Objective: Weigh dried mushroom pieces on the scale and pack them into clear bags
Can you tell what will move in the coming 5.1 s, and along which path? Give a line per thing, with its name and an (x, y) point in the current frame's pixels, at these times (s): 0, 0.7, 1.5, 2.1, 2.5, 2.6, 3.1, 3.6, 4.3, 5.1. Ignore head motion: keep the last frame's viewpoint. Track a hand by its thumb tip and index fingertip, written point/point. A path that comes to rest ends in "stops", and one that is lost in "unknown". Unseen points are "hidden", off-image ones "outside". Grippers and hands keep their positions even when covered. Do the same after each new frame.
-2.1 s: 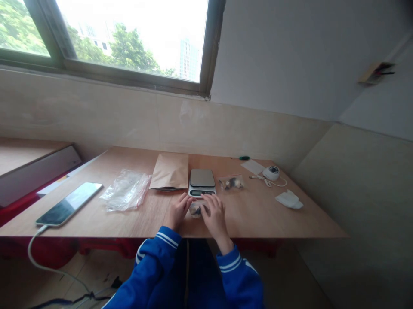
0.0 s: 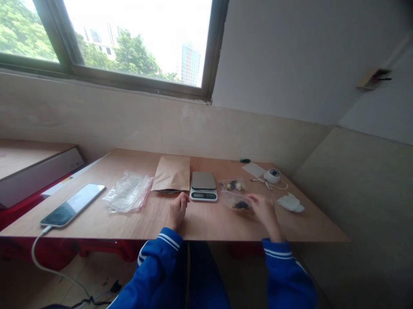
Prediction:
clear bag filled with mushroom pieces: (239, 203) (240, 191) (236, 188) stops
left hand: (183, 195)/(187, 204) (185, 196)/(188, 205) (175, 195)/(177, 192) (179, 199)/(178, 191) (178, 196)/(178, 192) (178, 193)/(178, 191) (176, 189)/(177, 186) (175, 189)/(172, 191) (180, 192)/(172, 196) (182, 197)/(174, 203)
right hand: (248, 196)/(245, 198) (235, 205)/(240, 195) (238, 199)/(239, 192) (239, 201)/(238, 194) (239, 200)/(238, 200) (239, 200)/(238, 200) (240, 201)/(238, 200) (240, 201)/(238, 200) (240, 202)/(238, 200) (222, 203)/(220, 194)

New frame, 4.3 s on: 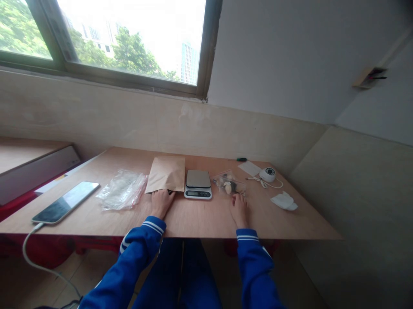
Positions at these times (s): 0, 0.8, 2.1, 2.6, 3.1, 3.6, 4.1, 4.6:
handful of tan and dark mushroom pieces: hidden (170, 197) (195, 174) (199, 179) stops
left hand: (174, 190)/(167, 194) (176, 195)/(169, 201) (199, 178)/(195, 172) (196, 175)/(196, 176) (197, 174)/(194, 172) (201, 179)/(200, 175) (193, 191)/(195, 184) (161, 206)/(164, 198)
right hand: (234, 200)/(232, 199) (216, 201)/(214, 192) (228, 196)/(223, 190) (227, 195)/(221, 191) stops

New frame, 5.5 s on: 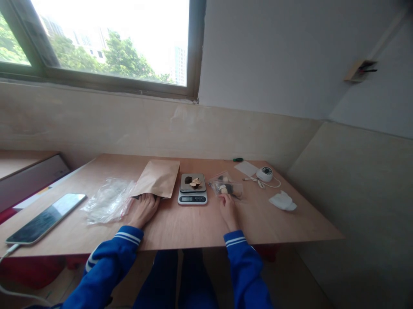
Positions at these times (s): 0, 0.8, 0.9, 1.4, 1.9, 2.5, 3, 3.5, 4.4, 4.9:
brown kraft paper pouch: (157, 179) (154, 181) (154, 182) (155, 183) (155, 183) (155, 183) (155, 183) (154, 184) (152, 187) (151, 192)
brown dried mushroom strips: hidden hidden hidden (156, 207) (189, 184) stops
left hand: (154, 201)/(158, 199) (156, 201)/(147, 205) (155, 203)/(147, 205) (164, 204)/(155, 201) (192, 185)/(189, 183) (144, 213)/(142, 206) (151, 205)/(152, 206) unknown

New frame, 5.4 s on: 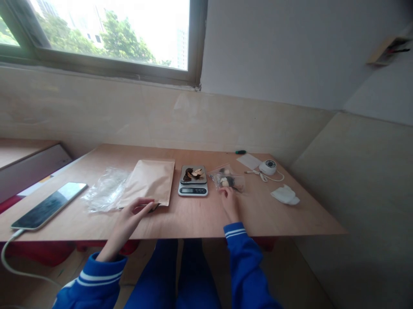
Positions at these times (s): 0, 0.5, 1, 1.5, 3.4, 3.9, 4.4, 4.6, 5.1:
orange-brown dried mushroom piece: (154, 207) (198, 176) (198, 176) (198, 176) (198, 176) (198, 176) (198, 176) (198, 176) hidden
left hand: (156, 203)/(155, 202) (199, 178)/(200, 179) (189, 188)/(191, 187) (132, 219)/(135, 210) (152, 199)/(149, 200) (153, 198)/(146, 205) unknown

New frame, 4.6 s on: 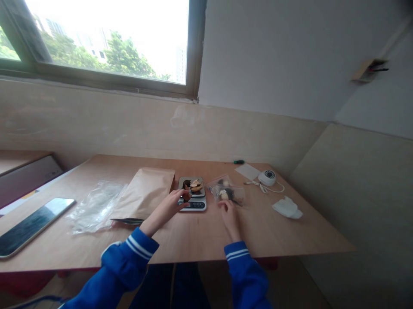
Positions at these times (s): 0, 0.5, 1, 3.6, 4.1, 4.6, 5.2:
dark brown dried mushroom piece: (186, 196) (192, 188) (192, 189) (192, 189) (192, 189) (192, 189) hidden
thin dried mushroom slice: hidden hidden hidden hidden hidden (156, 218) (197, 180)
left hand: (189, 203)/(190, 195) (193, 195)/(195, 191) (133, 229)/(138, 224) (138, 223)/(140, 226) unknown

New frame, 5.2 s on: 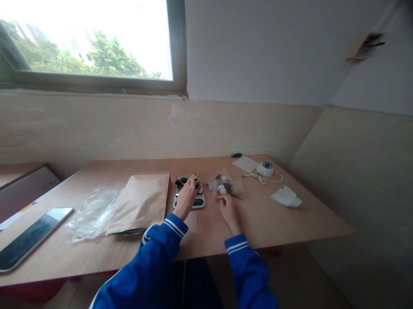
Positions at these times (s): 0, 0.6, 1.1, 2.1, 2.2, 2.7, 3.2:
brown kraft paper pouch: (141, 203) (146, 191) (149, 185) stops
empty clear zip bag: hidden hidden hidden (165, 206) (159, 200) (166, 191) (156, 197)
right hand: (222, 200)/(216, 201) (223, 202)/(217, 202) (223, 201)/(217, 202) (171, 227)/(169, 219) (165, 226)/(163, 217) (174, 212)/(174, 208) (166, 206)/(164, 209)

